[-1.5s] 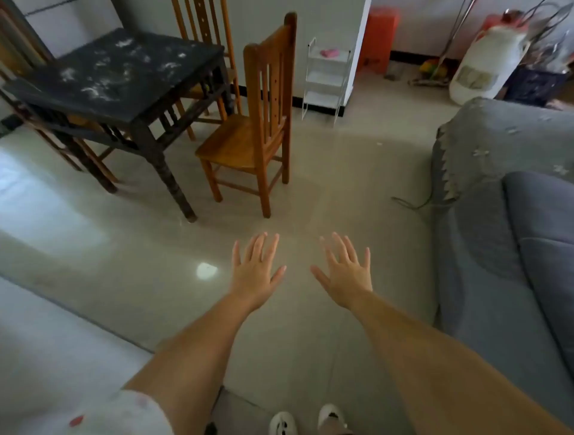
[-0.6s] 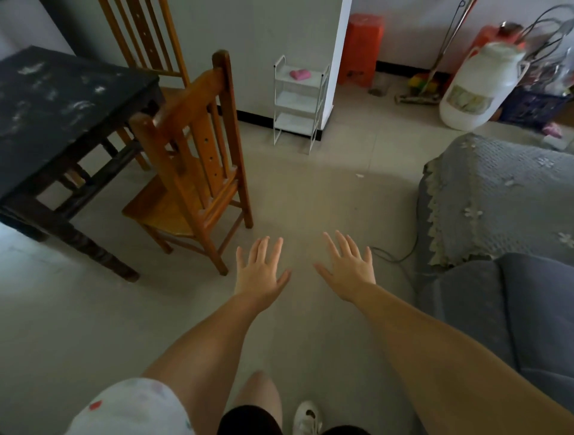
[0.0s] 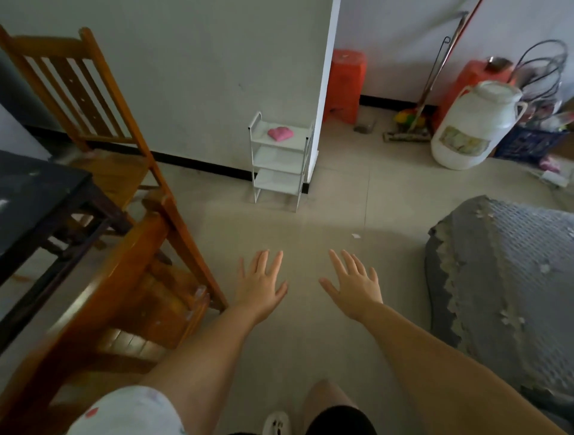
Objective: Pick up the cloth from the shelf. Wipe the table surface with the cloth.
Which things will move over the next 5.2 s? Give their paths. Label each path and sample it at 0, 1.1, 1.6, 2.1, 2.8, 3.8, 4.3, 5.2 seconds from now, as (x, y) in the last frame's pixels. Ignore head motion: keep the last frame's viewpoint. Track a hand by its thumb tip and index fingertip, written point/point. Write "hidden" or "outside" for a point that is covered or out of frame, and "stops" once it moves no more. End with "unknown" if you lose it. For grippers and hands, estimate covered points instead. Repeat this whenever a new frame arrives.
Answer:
pink cloth: (281, 134) (281, 134) (279, 136) (275, 113) (202, 110) (234, 384) outside outside
left hand: (290, 277)/(279, 247) (265, 133)/(261, 123) (266, 152)/(265, 146) (264, 135)/(262, 128) (189, 133)/(170, 132) outside outside outside
right hand: (322, 276)/(333, 248) (278, 126)/(282, 121) (276, 142)/(277, 135) (279, 111)/(276, 110) (211, 110)/(201, 111) (229, 366)/(212, 385) outside outside

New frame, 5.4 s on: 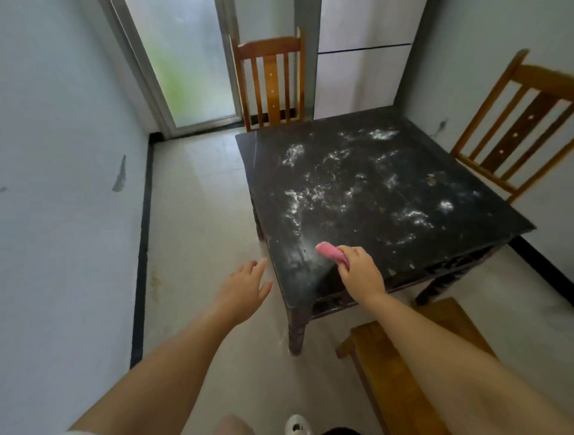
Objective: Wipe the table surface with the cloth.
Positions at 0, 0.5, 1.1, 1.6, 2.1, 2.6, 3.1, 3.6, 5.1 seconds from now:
pink cloth: (333, 254) (334, 189) (435, 172) (477, 195) (376, 178) (445, 198) (455, 200) (376, 207) (440, 165)
left hand: (273, 276)/(266, 254) (283, 182)/(290, 171) (366, 169)/(371, 170) (387, 172)/(394, 171) (387, 168)/(396, 165) (386, 172)/(393, 168) (386, 171)/(394, 167) (387, 171)/(394, 167) (353, 141)/(358, 138)
right hand: (340, 262)/(337, 249) (336, 197)/(340, 187) (433, 174)/(446, 168) (467, 201)/(481, 194) (383, 186)/(381, 172) (442, 210)/(442, 199) (463, 207)/(463, 193) (376, 219)/(375, 202) (433, 172)/(438, 166)

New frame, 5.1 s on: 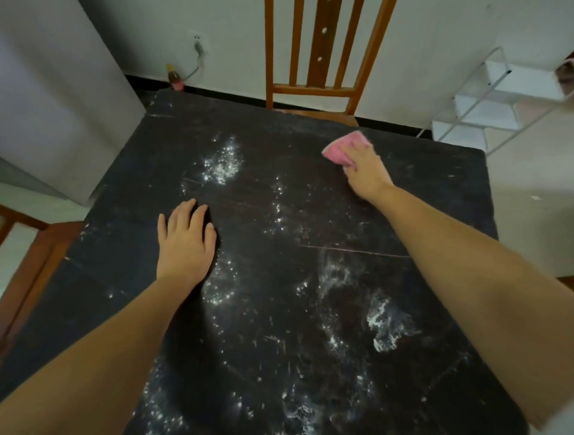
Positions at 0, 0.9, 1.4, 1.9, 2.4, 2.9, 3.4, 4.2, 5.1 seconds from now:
pink cloth: (346, 149) (276, 145) (286, 193) (232, 130) (227, 229) (182, 128) (190, 281) (165, 356) (172, 246)
left hand: (206, 223)/(200, 204) (211, 221)/(203, 203) (180, 214)/(180, 195) (164, 215)/(158, 196) (157, 212)/(157, 194) (157, 211)/(150, 186) (100, 256)/(107, 238) (81, 280)/(77, 259) (89, 326)/(84, 296)
right hand: (350, 166)/(341, 150) (288, 160)/(274, 136) (302, 195)/(276, 176) (246, 142)/(231, 123) (246, 225)/(210, 207) (198, 144)/(180, 124) (217, 274)/(182, 274) (194, 345)/(159, 362) (196, 242)/(164, 233)

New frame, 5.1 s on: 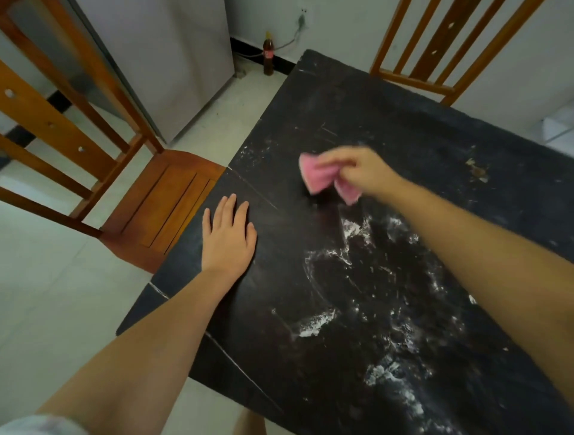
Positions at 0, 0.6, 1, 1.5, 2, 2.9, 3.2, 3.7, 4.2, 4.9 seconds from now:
pink cloth: (325, 175) (318, 288) (348, 200) (412, 160) (381, 284) (486, 199) (430, 262) (503, 253) (565, 266) (503, 327)
left hand: (247, 221)/(242, 198) (273, 213)/(270, 195) (287, 211)/(283, 192) (330, 210)/(323, 189) (329, 211)/(322, 189) (329, 210)/(323, 188) (330, 210)/(323, 190) (347, 223)/(343, 203) (355, 227)/(346, 204) (341, 222)/(343, 207)
right hand: (348, 175)/(319, 163) (346, 280)/(314, 280) (372, 220)/(344, 208) (430, 162)/(412, 145) (405, 288)/(381, 279) (509, 221)/(495, 194) (460, 297)/(427, 261) (519, 284)/(493, 253) outside/(566, 260) (496, 360)/(494, 319)

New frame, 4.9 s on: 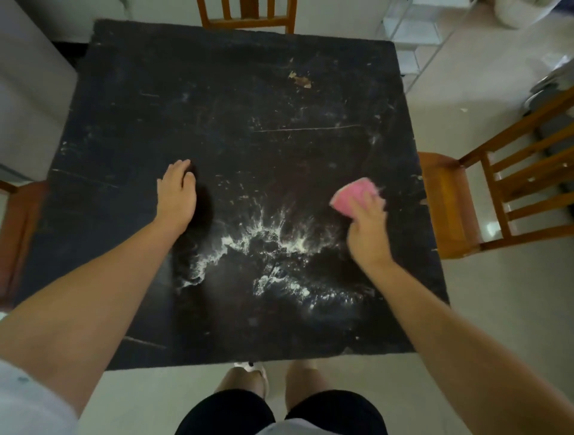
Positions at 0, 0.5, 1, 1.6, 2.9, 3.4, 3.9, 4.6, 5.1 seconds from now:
pink cloth: (354, 198) (319, 182) (250, 178) (172, 229) (285, 230) (374, 321) (288, 299) (318, 233) (454, 346)
left hand: (185, 173)/(186, 159) (150, 259)/(148, 242) (145, 270)/(128, 250) (140, 312)/(117, 299) (245, 299)/(235, 275) (247, 299)/(237, 275) (244, 297)/(229, 275) (303, 295)/(283, 274) (309, 296)/(288, 275)
right hand: (359, 226)/(348, 196) (329, 191)/(320, 170) (270, 179)/(250, 165) (195, 221)/(164, 215) (316, 237)/(283, 226) (401, 324)/(367, 327) (316, 305)/(280, 307) (341, 246)/(312, 224) (475, 361)/(443, 355)

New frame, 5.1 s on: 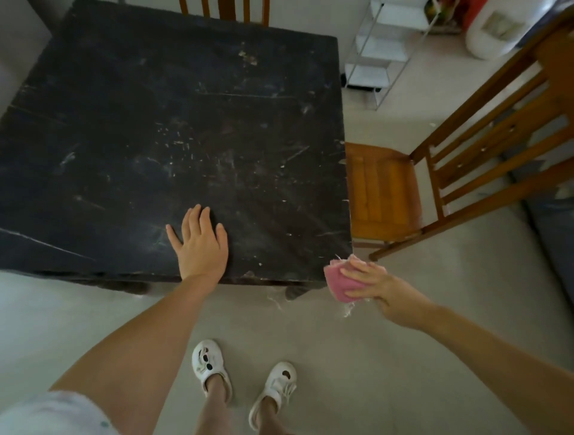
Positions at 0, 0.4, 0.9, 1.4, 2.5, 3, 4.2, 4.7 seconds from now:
pink cloth: (347, 279) (294, 223) (300, 161) (216, 186) (246, 262) (240, 254) (149, 229) (77, 264)
left hand: (217, 223)/(203, 207) (216, 223)/(202, 208) (211, 221)/(202, 206) (138, 197)/(139, 182) (156, 235)/(148, 219) (183, 246)/(177, 228) (67, 235)/(64, 216) (19, 226)/(15, 208)
right hand: (365, 292)/(337, 286) (311, 237)/(281, 216) (309, 170)/(303, 151) (236, 187)/(211, 167) (259, 277)/(232, 266) (248, 275)/(231, 240) (168, 237)/(146, 218) (76, 292)/(54, 274)

